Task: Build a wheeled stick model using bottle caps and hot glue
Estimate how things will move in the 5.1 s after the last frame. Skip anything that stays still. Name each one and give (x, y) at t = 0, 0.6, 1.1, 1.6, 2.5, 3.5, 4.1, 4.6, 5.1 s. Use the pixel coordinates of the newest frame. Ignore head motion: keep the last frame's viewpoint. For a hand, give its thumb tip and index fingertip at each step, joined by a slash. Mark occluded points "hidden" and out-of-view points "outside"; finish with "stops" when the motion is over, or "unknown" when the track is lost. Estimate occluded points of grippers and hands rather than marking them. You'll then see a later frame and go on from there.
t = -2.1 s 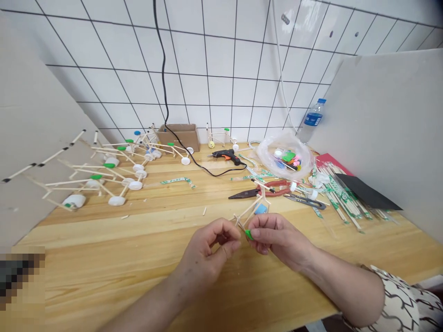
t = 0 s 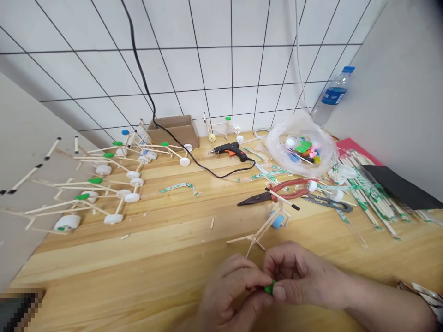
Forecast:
small green piece: (269, 289) (265, 281) (261, 278) (263, 285) (265, 285) (266, 283) (266, 284) (267, 285) (322, 293)
left hand: (266, 298)/(275, 287) (263, 289)/(270, 283) (256, 281)/(267, 277) (264, 292)/(273, 286) (266, 289)/(273, 289) (263, 284)/(270, 279) (265, 288)/(270, 286) (265, 292)/(271, 288) (254, 284)/(259, 286)
right hand: (273, 298)/(269, 290) (273, 292)/(264, 284) (269, 288)/(262, 280) (271, 296)/(265, 285) (268, 289)/(266, 283) (270, 289)/(266, 279) (270, 291)/(267, 283) (271, 292)/(269, 282) (332, 321)/(316, 300)

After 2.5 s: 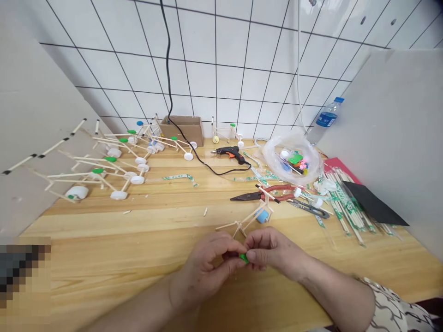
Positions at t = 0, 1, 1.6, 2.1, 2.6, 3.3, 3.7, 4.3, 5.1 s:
small green piece: (244, 258) (245, 257) (244, 257) (245, 258) (285, 260) hidden hidden hidden hidden
left hand: (244, 260)/(249, 261) (242, 256)/(248, 254) (244, 260)/(247, 259) (243, 262)/(248, 259) (235, 253)/(239, 256) (216, 220)/(219, 231) (216, 214)/(219, 220) (223, 226)/(227, 222) (228, 237)/(232, 237)
right hand: (246, 259)/(245, 260) (247, 259)/(246, 256) (247, 261)/(246, 259) (247, 261)/(247, 258) (289, 277)/(281, 266) (292, 169)/(293, 169) (289, 166)/(292, 163) (289, 198)/(289, 198) (264, 211)/(269, 216)

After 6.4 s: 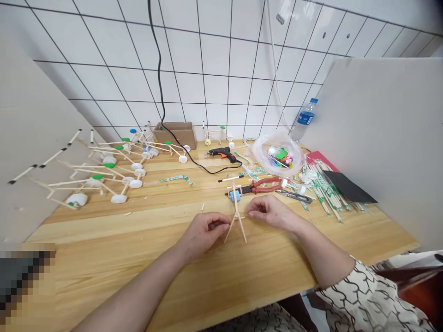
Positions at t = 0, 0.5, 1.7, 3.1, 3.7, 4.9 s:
left hand: (231, 227)/(233, 229) (233, 232)/(232, 231) (231, 231)/(229, 235) (231, 223)/(232, 231) (230, 218)/(232, 223) (228, 219)/(226, 225)
right hand: (249, 214)/(248, 218) (245, 218)/(244, 221) (238, 218)/(234, 222) (241, 228)/(247, 233) (239, 231)/(245, 235) (232, 225)/(240, 217)

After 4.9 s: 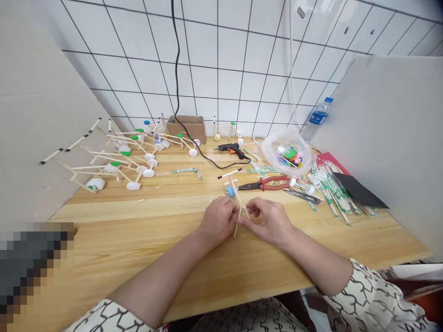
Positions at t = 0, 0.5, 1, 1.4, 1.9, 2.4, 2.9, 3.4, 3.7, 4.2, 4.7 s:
wooden stick frame with blue cap wheel: (239, 199) (238, 199) (237, 198) (235, 194) (233, 192) (233, 192) stops
left hand: (235, 213)/(234, 219) (236, 210)/(237, 215) (237, 207)/(242, 204) (234, 208)/(239, 205) (235, 205)/(238, 207) (234, 203)/(236, 205) (230, 202)/(234, 203) (228, 201)/(237, 198) (239, 206)/(246, 201) (242, 203)/(246, 206) (242, 203)/(244, 209)
right hand: (240, 218)/(248, 212) (246, 213)/(248, 210) (244, 213)/(249, 206) (244, 213)/(250, 206) (247, 210)/(249, 209) (244, 214)/(246, 212) (248, 210)/(246, 217) stops

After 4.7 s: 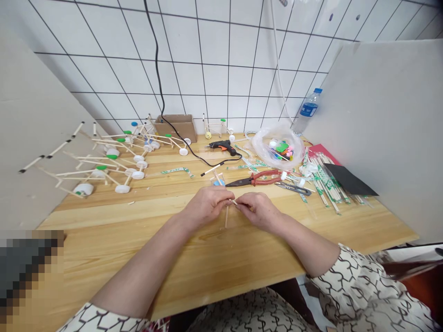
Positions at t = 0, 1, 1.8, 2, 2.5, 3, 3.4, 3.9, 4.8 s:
wooden stick frame with blue cap wheel: (221, 185) (222, 184) (222, 184) (222, 185) (216, 180) (220, 184) (223, 186) (230, 187) (228, 190)
stick axle with two white caps: (293, 179) (293, 179) (293, 179) (294, 178) (257, 208) (235, 218) stops
left hand: (231, 200)/(233, 205) (230, 198)/(233, 199) (228, 200)/(233, 193) (228, 199)/(231, 196) (221, 193)/(225, 191) (225, 193)/(230, 194) (228, 196)/(232, 196) (229, 217)/(225, 205) (228, 228)/(227, 222)
right hand: (238, 205)/(236, 211) (256, 190)/(255, 194) (298, 184)/(296, 179) (301, 182)/(297, 179) (269, 207)/(266, 205) (246, 221)/(240, 216) (240, 211)/(239, 213) (239, 209)/(241, 211) (237, 213)/(240, 215)

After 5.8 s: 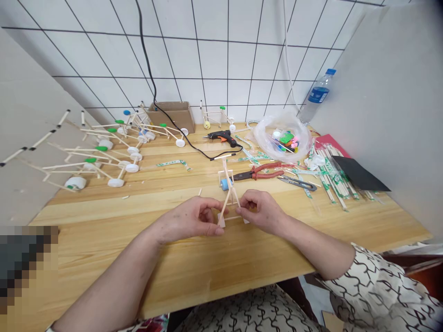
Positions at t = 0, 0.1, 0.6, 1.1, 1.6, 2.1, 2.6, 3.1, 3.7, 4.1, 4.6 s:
left hand: (227, 232)/(231, 218) (227, 235)/(229, 219) (231, 228)/(227, 226) (231, 224)/(230, 227) (231, 223)/(229, 227) (230, 222)/(224, 226) (228, 217)/(224, 223) (226, 214)/(226, 221) (227, 210)/(224, 222) (226, 218)/(225, 221) (222, 210)/(220, 223)
right hand: (238, 210)/(243, 212) (238, 210)/(243, 213) (239, 210)/(244, 213) (239, 211)/(245, 213) (235, 196)/(232, 191) (233, 196)/(231, 195) (234, 204)/(229, 188) (240, 211)/(233, 191) (238, 202)/(232, 189) stops

